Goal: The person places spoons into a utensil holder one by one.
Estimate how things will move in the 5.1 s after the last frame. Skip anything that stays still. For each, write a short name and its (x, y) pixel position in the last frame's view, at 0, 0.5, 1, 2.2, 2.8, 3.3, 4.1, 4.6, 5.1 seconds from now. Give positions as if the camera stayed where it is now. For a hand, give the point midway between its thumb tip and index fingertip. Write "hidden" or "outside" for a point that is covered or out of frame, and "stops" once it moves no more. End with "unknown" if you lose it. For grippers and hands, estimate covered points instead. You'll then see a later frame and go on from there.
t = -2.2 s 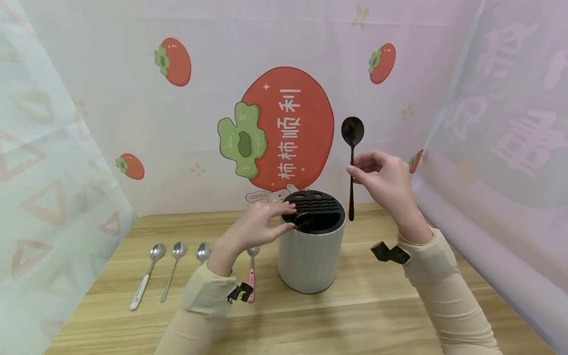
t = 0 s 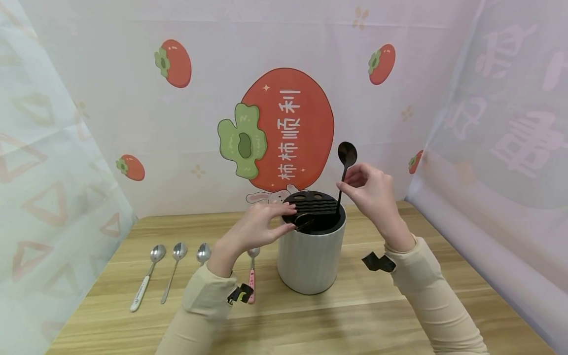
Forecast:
black long-handled spoon: (342, 183) (341, 190) (338, 199) hidden hidden hidden hidden hidden hidden
right hand: (344, 181) (343, 188) (342, 197) (347, 206) (342, 209) (336, 217) (332, 223) stops

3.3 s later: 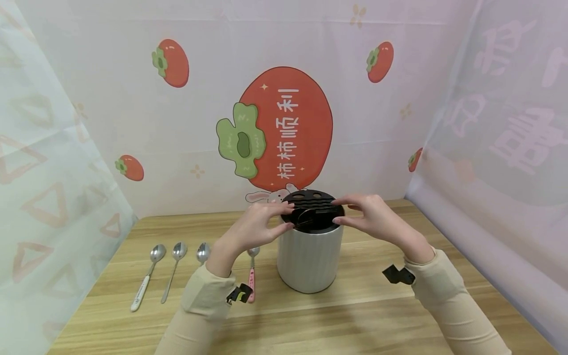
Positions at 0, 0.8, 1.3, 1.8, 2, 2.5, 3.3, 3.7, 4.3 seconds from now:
left hand: (294, 221) (294, 221) (294, 221) (291, 219) (285, 219) (263, 218) (255, 231) (253, 241) (251, 254)

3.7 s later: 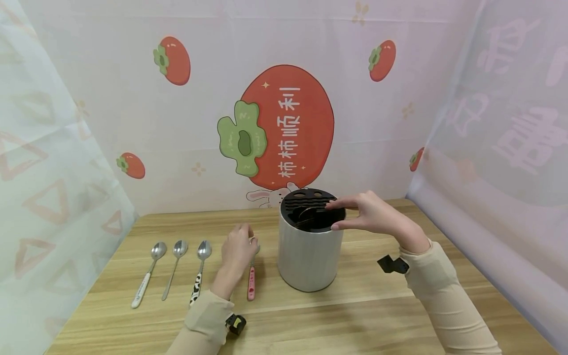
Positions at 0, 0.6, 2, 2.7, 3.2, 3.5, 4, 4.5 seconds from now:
pink-handled spoon: (253, 269) (253, 269) (254, 269) (253, 270) (254, 265) (254, 256) (255, 242) (259, 229)
left hand: (253, 240) (252, 252) (255, 264) (253, 263) (254, 259) (256, 252) (257, 238) (259, 224)

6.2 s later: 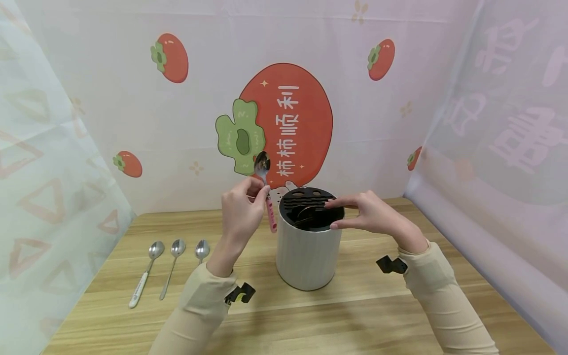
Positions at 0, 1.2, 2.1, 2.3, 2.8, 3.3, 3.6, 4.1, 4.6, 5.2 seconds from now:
pink-handled spoon: (267, 193) (270, 178) (278, 183) (278, 184) (282, 188) (283, 192) (284, 196) (287, 203) hidden hidden
left hand: (266, 189) (269, 173) (276, 179) (276, 180) (278, 185) (281, 188) (284, 192) (286, 199) (283, 201) (261, 203)

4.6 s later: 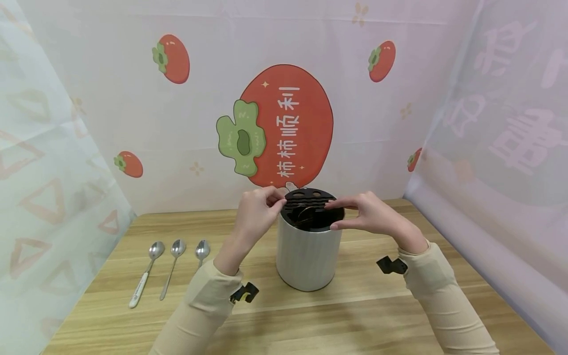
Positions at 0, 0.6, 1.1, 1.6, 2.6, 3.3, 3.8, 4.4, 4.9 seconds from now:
left hand: (284, 202) (262, 204) (249, 221) (239, 237) (229, 258) (227, 262) stops

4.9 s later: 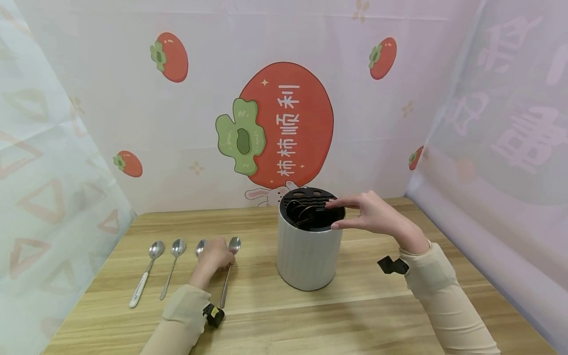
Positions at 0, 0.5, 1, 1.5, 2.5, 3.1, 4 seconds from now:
silver metal spoon: (228, 271) (229, 270) (229, 269) (231, 264) (238, 247) (244, 234) (252, 211)
left hand: (230, 264) (231, 264) (231, 261) (231, 257) (241, 237) (247, 226) (252, 205)

